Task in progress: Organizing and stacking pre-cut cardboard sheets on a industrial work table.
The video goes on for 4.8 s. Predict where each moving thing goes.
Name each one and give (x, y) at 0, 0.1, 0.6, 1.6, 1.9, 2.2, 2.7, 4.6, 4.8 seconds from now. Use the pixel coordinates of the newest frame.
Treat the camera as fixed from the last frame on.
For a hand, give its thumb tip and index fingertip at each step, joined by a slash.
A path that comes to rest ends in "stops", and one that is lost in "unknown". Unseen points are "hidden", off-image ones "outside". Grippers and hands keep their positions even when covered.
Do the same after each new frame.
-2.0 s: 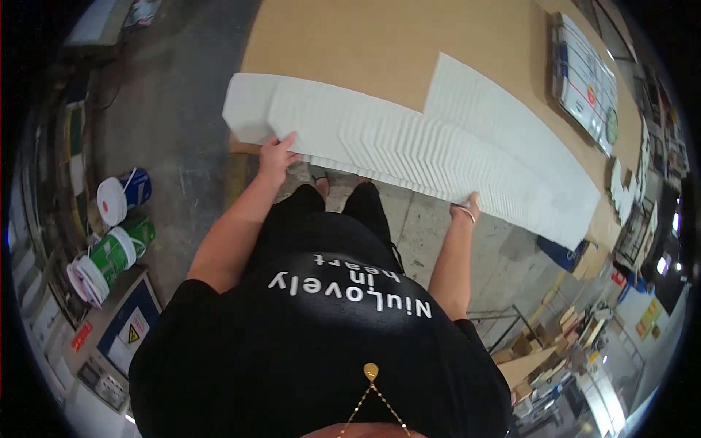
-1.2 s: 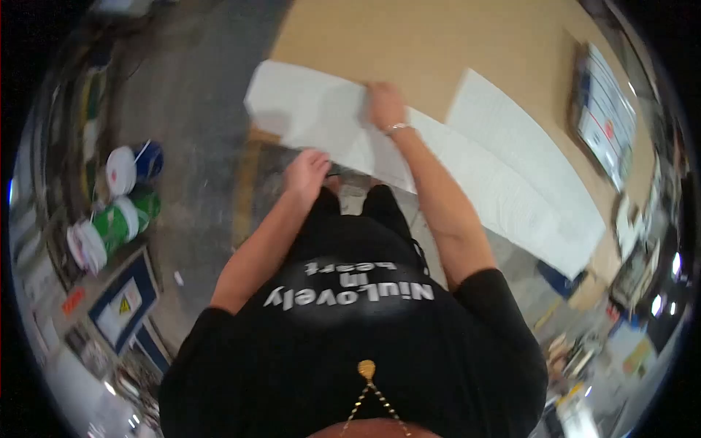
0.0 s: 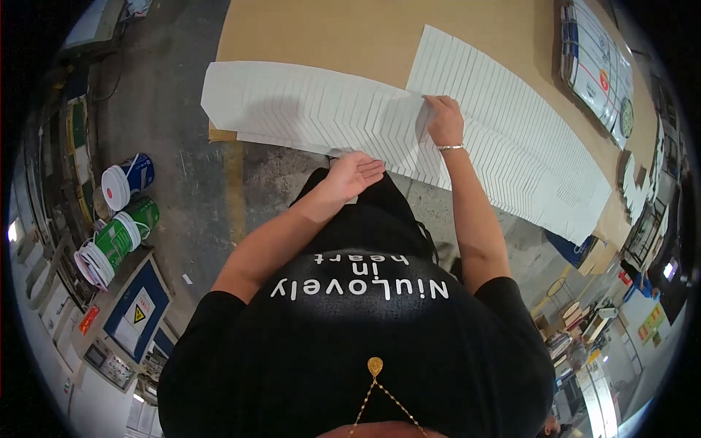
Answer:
long fanned-out row of white cardboard blanks: (438, 131) (436, 132) (459, 126) (439, 126) (443, 117) (436, 119) (383, 117) (429, 101) (458, 100)
left hand: (367, 156)/(375, 160) (370, 154)/(378, 158) (393, 162)/(404, 169) (374, 139)/(368, 137) (371, 143)/(366, 139) (338, 143)/(333, 138) (250, 145)/(250, 140) (262, 144)/(259, 126) (298, 169)/(302, 157)
right hand: (438, 113)/(427, 98) (441, 114)/(431, 99) (441, 114)/(438, 108) (539, 207)/(530, 202) (536, 201)/(529, 198) (528, 198)/(522, 194) unknown

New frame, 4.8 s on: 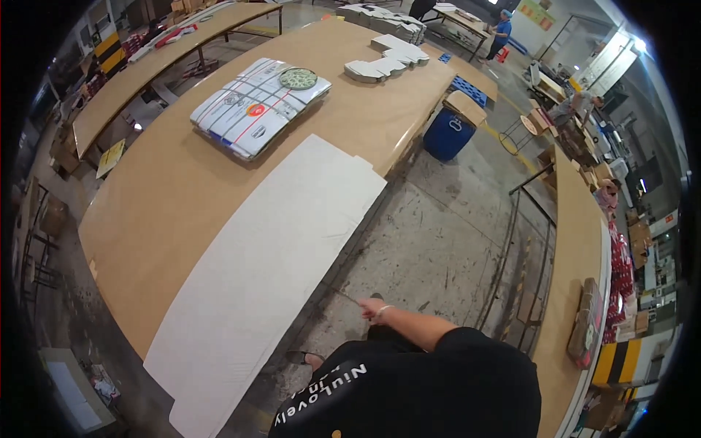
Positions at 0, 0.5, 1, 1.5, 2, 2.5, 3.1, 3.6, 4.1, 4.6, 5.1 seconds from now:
stack of white die-cut cardboard blanks: (390, 59) (390, 59) (390, 59) (390, 59) (390, 60) (386, 66) (378, 53) (382, 54) (397, 50) (425, 78) (431, 82)
left hand: (279, 392)/(273, 385) (387, 237)/(385, 241) (402, 152)/(402, 154) (394, 122)/(395, 127) (355, 93)/(352, 108) (344, 108)/(341, 127) (338, 82)/(335, 98) (340, 66)/(332, 79) (415, 23)/(404, 25) (443, 63)/(429, 59) (445, 70)/(435, 66)
right hand: (357, 300)/(358, 306) (445, 228)/(443, 232) (461, 158)/(462, 161) (386, 97)/(383, 107) (397, 58)/(398, 55) (389, 54)/(394, 55) (384, 42)/(390, 41) (398, 37)/(400, 40) (415, 42)/(412, 41) (444, 65)/(444, 67) (445, 76)/(442, 71)

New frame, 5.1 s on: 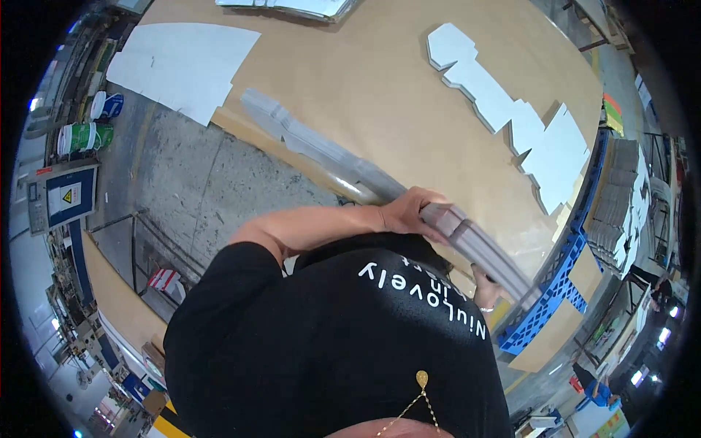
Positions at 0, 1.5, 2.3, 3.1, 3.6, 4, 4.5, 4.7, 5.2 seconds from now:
stack of white die-cut cardboard blanks: (400, 199) (423, 201) (402, 204) (403, 199) (266, 136) (163, 119) (160, 95) (163, 87) (183, 85)
left hand: (439, 244)/(452, 219) (330, 168)/(350, 148) (322, 107)/(304, 108) (308, 122)/(312, 120) (163, 132)/(173, 126) (109, 135)/(122, 132) (119, 95)/(129, 96) (129, 76)/(139, 76) (144, 73)/(154, 75)
right hand: (474, 265)/(491, 262) (457, 249)/(467, 242) (489, 241)/(479, 249) (506, 237)/(492, 253) (446, 121)/(460, 145) (267, 44)/(298, 63) (254, 58)/(269, 83) (247, 65)/(257, 94) (266, 78)/(270, 103)

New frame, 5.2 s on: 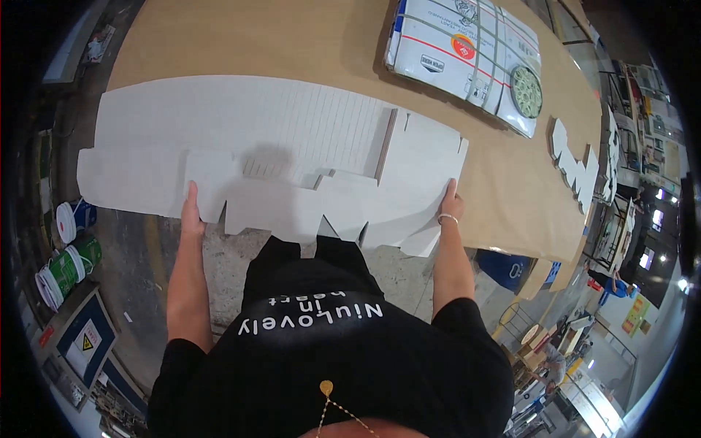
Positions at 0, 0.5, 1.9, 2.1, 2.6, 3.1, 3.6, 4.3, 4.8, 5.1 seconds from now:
stack of white die-cut cardboard blanks: (340, 203) (336, 204) (346, 202) (349, 202) (378, 210) (352, 200) (369, 210) (391, 217) (364, 209) (376, 210)
left hand: (190, 183)/(202, 179) (194, 183)/(205, 181) (202, 202)/(196, 186) (215, 192)/(204, 175) (336, 211)/(333, 181) (229, 198)/(227, 186) (300, 216)/(291, 191) (336, 225)/(346, 193) (231, 223)/(249, 197) (280, 206)/(264, 195)
right hand: (453, 182)/(447, 200) (457, 179)/(453, 192) (389, 222)/(407, 188) (390, 223)/(409, 188) (396, 221)/(415, 187) (403, 223)/(422, 189) (411, 223)/(430, 189) (419, 223)/(438, 190) (423, 225)/(441, 192) (427, 225)/(445, 193)

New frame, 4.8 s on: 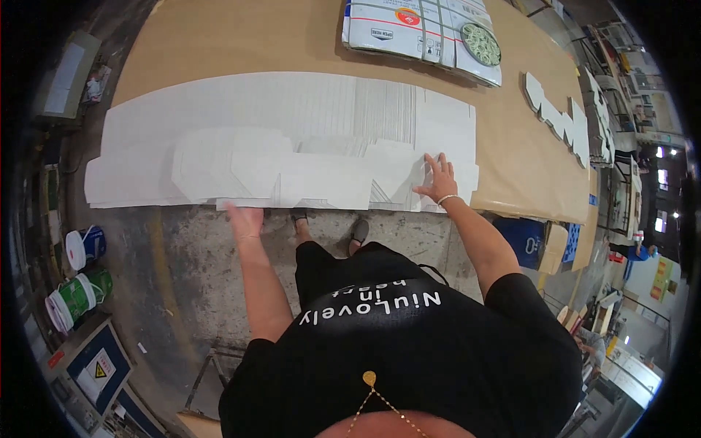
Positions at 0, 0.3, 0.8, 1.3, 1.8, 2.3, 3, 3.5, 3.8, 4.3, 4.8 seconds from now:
stack of white die-cut cardboard blanks: (348, 175) (361, 174) (362, 174) (371, 176) (365, 175) (320, 159) (286, 164) (280, 170) (275, 174) (289, 167) (343, 170)
left hand: (220, 196)/(237, 176) (264, 175)/(250, 169) (244, 179)/(243, 172) (309, 172)/(295, 153) (272, 166)/(255, 153) (249, 176)/(252, 170) (220, 178)/(226, 175) (224, 176)/(226, 175) (227, 173)/(225, 174) (221, 189)/(232, 178) (260, 182)/(252, 176)
right hand: (416, 192)/(427, 155) (421, 193)/(431, 157) (425, 191)/(434, 156) (385, 192)/(394, 159) (393, 193)/(402, 160) (359, 167)/(362, 137) (260, 133)/(269, 133) (239, 132)/(244, 122) (233, 139)/(233, 130) (308, 117)/(313, 96) (397, 208)/(407, 172)

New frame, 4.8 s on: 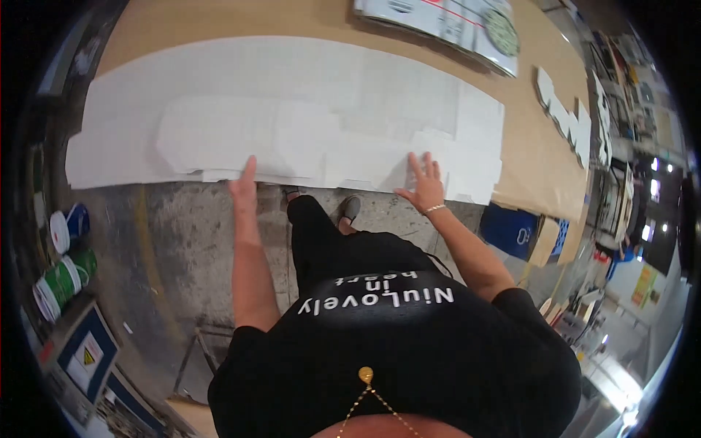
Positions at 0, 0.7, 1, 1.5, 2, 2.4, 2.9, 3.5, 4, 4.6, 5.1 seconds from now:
stack of white die-cut cardboard blanks: (345, 148) (357, 154) (372, 155) (384, 159) (389, 159) (362, 152) (362, 154) (363, 153) (360, 151) (365, 152) (373, 152)
left hand: (253, 158)/(245, 151) (241, 152)/(231, 143) (260, 145)/(246, 130) (287, 137)/(262, 118) (267, 136)/(254, 112) (236, 147)/(235, 140) (236, 145)/(235, 144) (232, 146)/(221, 137) (234, 143)/(228, 137) (242, 143)/(238, 138) (233, 146)/(233, 141)

